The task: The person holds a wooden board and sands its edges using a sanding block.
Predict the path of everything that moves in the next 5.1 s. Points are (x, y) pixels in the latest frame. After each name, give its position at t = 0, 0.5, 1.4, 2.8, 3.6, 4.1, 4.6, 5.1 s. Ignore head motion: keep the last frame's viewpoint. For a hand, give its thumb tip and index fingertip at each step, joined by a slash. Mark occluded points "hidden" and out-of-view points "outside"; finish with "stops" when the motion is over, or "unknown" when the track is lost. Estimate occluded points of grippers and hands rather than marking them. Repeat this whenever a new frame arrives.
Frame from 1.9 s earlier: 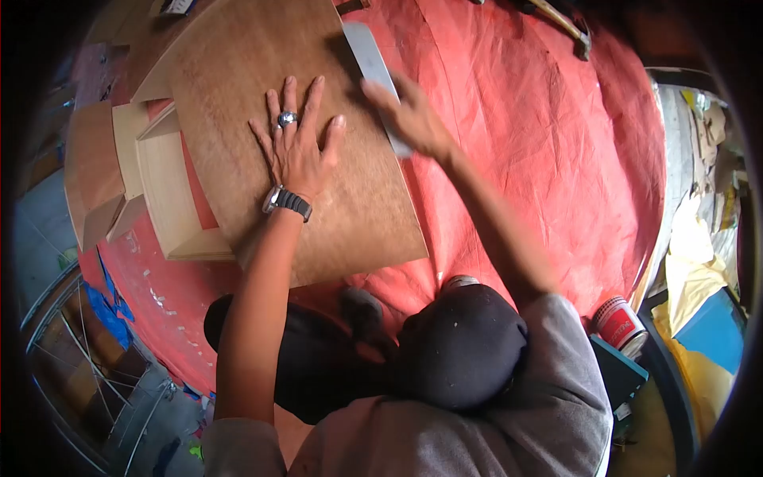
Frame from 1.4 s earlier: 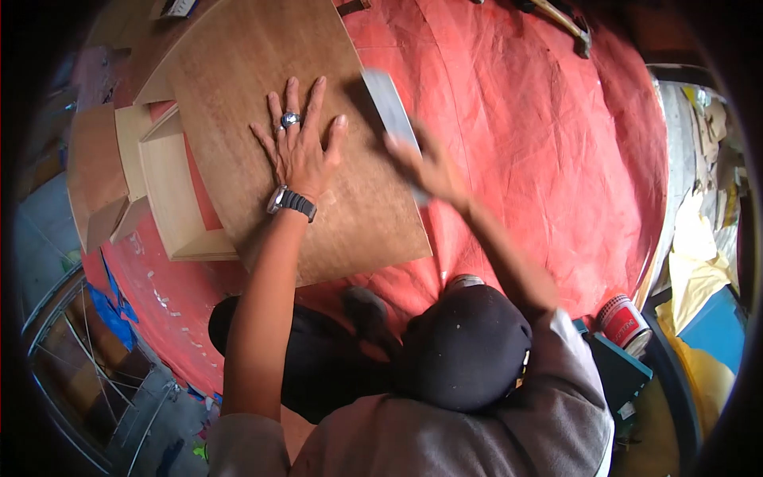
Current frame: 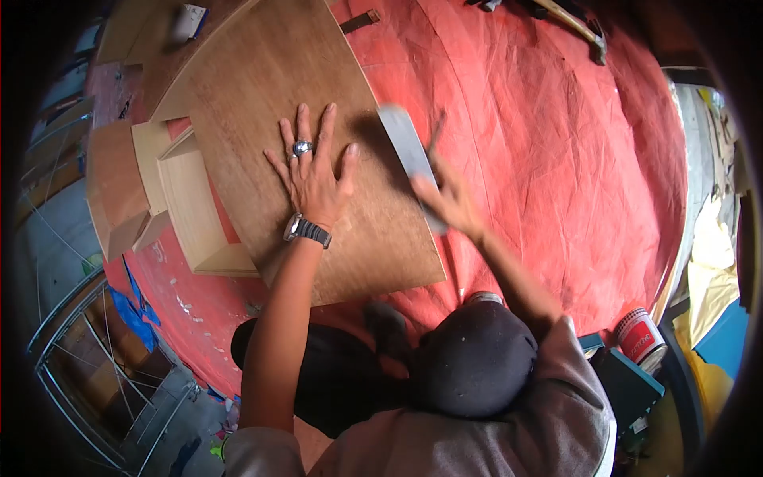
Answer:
grey-sided wooden hand plane (sanding block): (412, 165) (430, 223) (394, 141) (446, 263) (514, 244) (531, 258) (532, 248) (521, 262)
right hand: (410, 186)/(411, 151) (427, 242)/(426, 203) (401, 179)/(401, 143) (449, 279)/(448, 244) (539, 260)/(486, 236) (552, 267)/(511, 239) (531, 259)/(519, 243) (519, 271)/(513, 256)

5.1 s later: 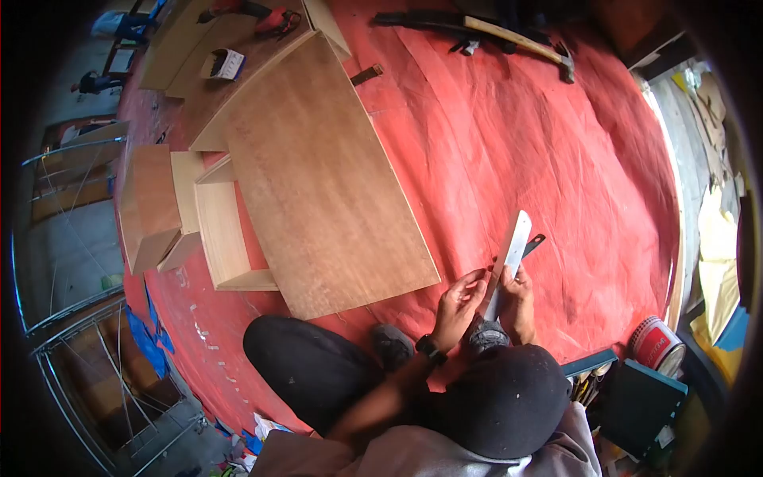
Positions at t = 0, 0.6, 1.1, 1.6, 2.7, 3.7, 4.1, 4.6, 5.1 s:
grey-sided wooden hand plane (sanding block): (509, 262) (526, 263) (524, 278) (512, 269) (627, 220) hidden hidden hidden (400, 220)
brown plywood board: (324, 185) (324, 185) (319, 187) (318, 206) (315, 208) (317, 203) (315, 202) (313, 200) (308, 210)
left hand: (480, 284)/(484, 277) (478, 303)/(482, 295) (414, 274)/(413, 228) (411, 307)/(412, 272) (366, 240)/(324, 179) (344, 202)/(337, 173) (341, 199)/(336, 173) (344, 201)/(339, 173) (350, 224)/(322, 183)
right hand: (506, 267)/(500, 257) (532, 269)/(516, 257) (518, 279)/(512, 283) (511, 277)/(502, 268) (580, 218)/(576, 217) (409, 133)/(418, 122) (331, 148)/(353, 128) (297, 147)/(322, 123) (395, 200)/(392, 160)

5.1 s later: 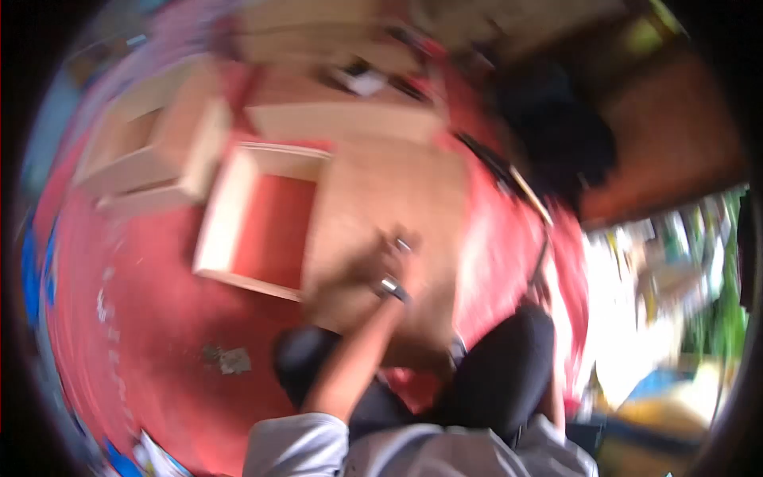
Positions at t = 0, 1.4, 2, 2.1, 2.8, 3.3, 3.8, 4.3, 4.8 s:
grey-sided wooden hand plane (sanding block): (539, 268) (506, 266) (494, 277) (486, 262) (470, 157) (465, 198) (464, 207) (470, 151) (469, 148)
brown plywood board: (386, 244) (428, 222) (431, 221) (422, 222) (415, 205) stops
left hand: (412, 270)/(413, 231) (499, 278)/(498, 276) (431, 210)/(429, 190) (421, 205)/(418, 181) (423, 211)/(423, 186) stops
right hand: (558, 258)/(537, 243) (510, 272)/(495, 267) (492, 279)/(487, 280) (485, 264)/(479, 264) (471, 158)/(463, 159) (465, 193)/(461, 189) (464, 200)/(460, 196) (471, 155)/(463, 154) (471, 153)/(464, 149)

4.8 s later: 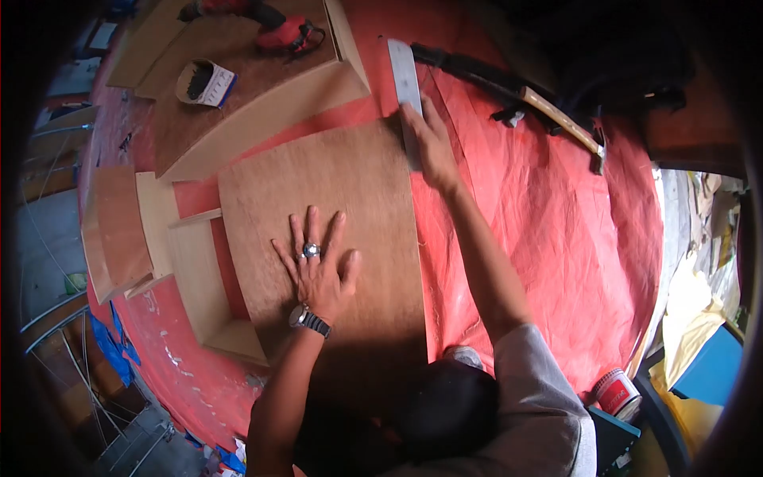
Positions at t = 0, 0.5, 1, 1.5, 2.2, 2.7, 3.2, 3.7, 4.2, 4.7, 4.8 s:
grey-sided wooden hand plane (sanding block): (408, 100) (412, 127) (421, 197) (429, 273) (418, 183) (427, 241) (430, 299) (433, 334) (436, 347) (438, 340) (438, 331)
right hand: (407, 116)/(406, 100) (410, 144)/(412, 120) (417, 219)/(423, 186) (423, 285)/(432, 248) (415, 213)/(424, 178) (424, 267)/(431, 228) (422, 316)/(433, 278) (427, 350)/(433, 309) (427, 360)/(433, 322) (425, 356)/(437, 314) (426, 349)/(434, 308)

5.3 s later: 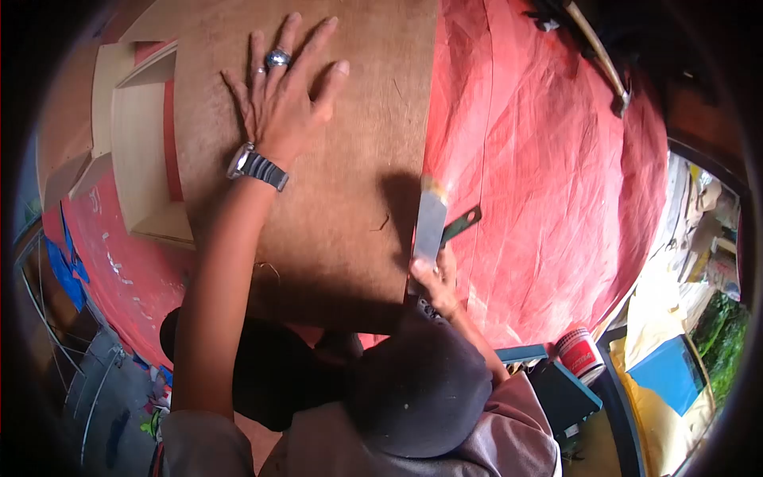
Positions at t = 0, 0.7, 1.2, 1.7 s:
grey-sided wooden hand plane (sanding block): (428, 233) (457, 210) (515, 187) (521, 192)
left hand: (340, 68)/(331, 22) (337, 68)/(327, 22) (455, 289)/(485, 263) (420, 325)/(440, 287)
right hand: (413, 249)/(424, 205) (447, 242)/(450, 217) (490, 210)/(508, 199) (507, 212)/(522, 201)

